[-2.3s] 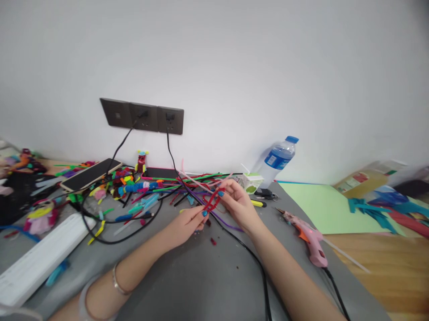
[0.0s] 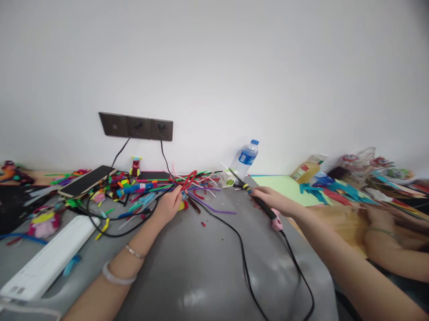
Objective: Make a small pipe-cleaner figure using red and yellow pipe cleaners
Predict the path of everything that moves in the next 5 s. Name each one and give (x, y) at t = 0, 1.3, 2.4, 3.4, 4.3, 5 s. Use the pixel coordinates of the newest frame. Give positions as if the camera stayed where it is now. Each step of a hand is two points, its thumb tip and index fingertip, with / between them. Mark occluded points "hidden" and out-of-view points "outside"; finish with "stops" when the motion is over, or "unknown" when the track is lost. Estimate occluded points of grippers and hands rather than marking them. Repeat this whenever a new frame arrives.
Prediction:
branched red pipe-cleaner piece: (188, 182) (183, 183) (183, 184) (202, 220) stops
yellow and black wire cutters: (249, 191) (212, 187) (211, 187) (217, 191) stops
short red pipe cleaner: hidden hidden hidden hidden (152, 181) (163, 168)
left hand: (181, 193)/(186, 192) (175, 190)/(179, 184) (175, 190)/(179, 184) (199, 215)/(203, 215) (170, 186)/(172, 184) (157, 179)/(156, 178)
right hand: (248, 192)/(248, 198) (218, 192)/(204, 200) (209, 191)/(202, 196) (218, 201)/(218, 189) stops

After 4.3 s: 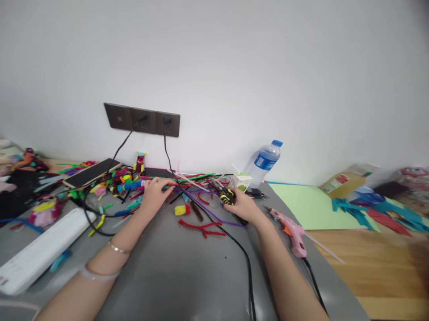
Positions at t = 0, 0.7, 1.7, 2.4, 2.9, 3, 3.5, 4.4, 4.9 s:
short red pipe cleaner: (153, 178) (165, 166) (154, 169) hidden hidden hidden hidden hidden hidden
red pipe cleaner: hidden hidden hidden hidden hidden hidden hidden (135, 153) (159, 170)
left hand: (172, 186)/(175, 184) (158, 177)/(158, 175) (157, 174)/(156, 169) (130, 169)/(126, 169) (132, 182)/(138, 175) (133, 182)/(139, 178) (134, 183)/(141, 179) (118, 163)/(113, 164) (159, 183)/(155, 179)

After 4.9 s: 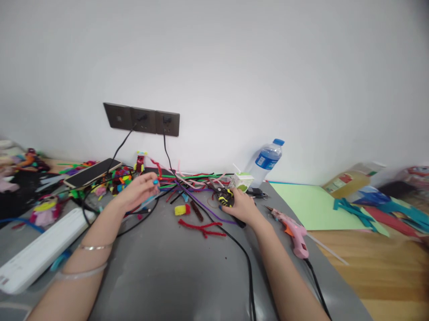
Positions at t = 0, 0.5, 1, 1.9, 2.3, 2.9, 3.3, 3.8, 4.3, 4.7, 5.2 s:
red pipe cleaner: (158, 169) (170, 193) (144, 177) (195, 193) (197, 202) (202, 196) (202, 195) (204, 211) (202, 218) (204, 224) (203, 228)
left hand: (158, 183)/(155, 179) (168, 207)/(172, 210) (144, 173)/(140, 183) (185, 199)/(178, 212) (189, 203)/(184, 216) (184, 200)/(181, 211) (183, 200)/(186, 204) (188, 210)/(190, 202) (188, 209)/(191, 209) (188, 230)/(190, 223) (186, 227)/(187, 232)
right hand: (223, 206)/(228, 192) (223, 206)/(227, 193) (223, 206)/(228, 193) (221, 195)/(225, 190) (210, 210)/(205, 208) (218, 196)/(226, 203) (218, 196)/(219, 200) (223, 203)/(223, 203) (219, 209)/(219, 210) (222, 213)/(219, 214) (215, 226)/(212, 227)

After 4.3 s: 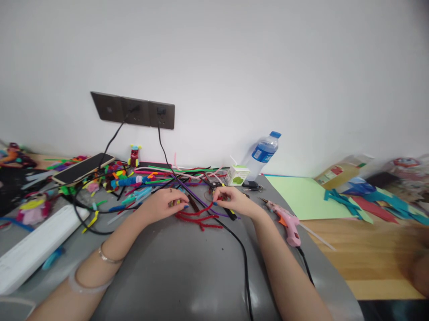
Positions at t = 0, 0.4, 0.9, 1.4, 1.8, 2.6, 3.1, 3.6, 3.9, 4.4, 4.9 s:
branched red pipe-cleaner piece: (200, 223) (200, 223) (202, 225) (203, 207) (200, 200) (182, 232) (192, 216) (196, 208) (198, 205) (197, 205) (169, 240)
red pipe cleaner: (199, 212) (201, 218) (200, 222) (201, 206) (200, 200) (179, 230) (196, 214) (200, 206) (201, 203) (201, 203) (196, 198)
left hand: (185, 203)/(188, 203) (185, 224)/(187, 217) (183, 221)/(184, 226) (181, 205)/(183, 209) (184, 206)/(182, 209) (195, 212)/(200, 234) (198, 221)/(205, 216) (198, 208)/(205, 219) (198, 205)/(195, 219) (198, 210)/(188, 221) (204, 226)/(201, 233)
right hand: (216, 203)/(216, 203) (219, 206)/(216, 208) (212, 219)/(209, 220) (209, 212)/(206, 218) (211, 190)/(210, 193) (197, 214)/(198, 218) (204, 199)/(206, 204) (210, 190)/(210, 193) (212, 187)/(214, 192) (212, 189)/(214, 193) (194, 218)/(198, 217)

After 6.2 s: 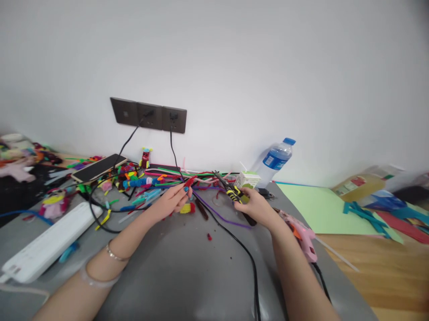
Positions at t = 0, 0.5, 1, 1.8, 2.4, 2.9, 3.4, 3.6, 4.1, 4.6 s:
branched red pipe-cleaner piece: (188, 185) (188, 186) (193, 193) (196, 196) (193, 208) (190, 210) (193, 218) (195, 220) (197, 220) (198, 214)
yellow and black wire cutters: (233, 193) (224, 197) (221, 213) (222, 214) (236, 198) (234, 200) (231, 201) (231, 202) (238, 214) (238, 214)
red pipe cleaner: (190, 183) (191, 184) (195, 191) (199, 195) (195, 206) (193, 209) (198, 214) (201, 215) (205, 212) (207, 208)
left hand: (190, 189)/(191, 198) (190, 189)/(188, 199) (194, 195)/(191, 207) (195, 199)/(192, 212) (196, 211)/(204, 208) (200, 201)/(206, 195) (204, 206)/(208, 211) (205, 216)/(210, 215) (208, 219)/(209, 218) (208, 218)/(204, 224)
right hand: (234, 203)/(235, 192) (230, 207)/(217, 206) (227, 224)/(216, 217) (221, 228)/(211, 218) (231, 202)/(230, 199) (230, 206)/(236, 199) (224, 204)/(234, 197) (227, 199)/(234, 197) (206, 207)/(207, 206) (221, 194)/(215, 191)

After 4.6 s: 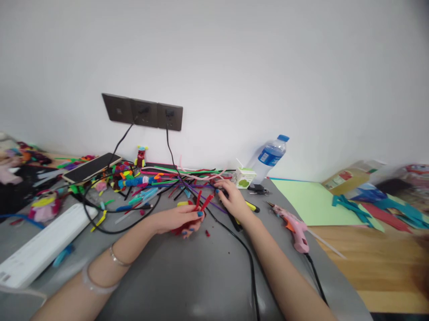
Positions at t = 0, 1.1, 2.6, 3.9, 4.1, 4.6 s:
branched red pipe-cleaner piece: (196, 211) (199, 228) stops
red pipe cleaner: (204, 206) (209, 233) stops
red pipe cleaner: hidden hidden (217, 174) (223, 175) (221, 170) (206, 191)
long pink pipe cleaner: hidden (204, 178) (204, 178) (233, 236) (227, 260) (227, 260)
black pipe cleaner: hidden hidden hidden (218, 228) (221, 240) (221, 240)
left hand: (207, 215)/(202, 221) (171, 192)/(172, 193) (148, 165)/(146, 170) (151, 166)/(142, 162) (156, 168)/(148, 163) (195, 202)/(198, 194)
right hand: (219, 192)/(213, 188) (218, 192)/(210, 185) (232, 183)/(223, 181) (237, 179)/(235, 179) (236, 180)/(232, 176) (220, 192)/(212, 191)

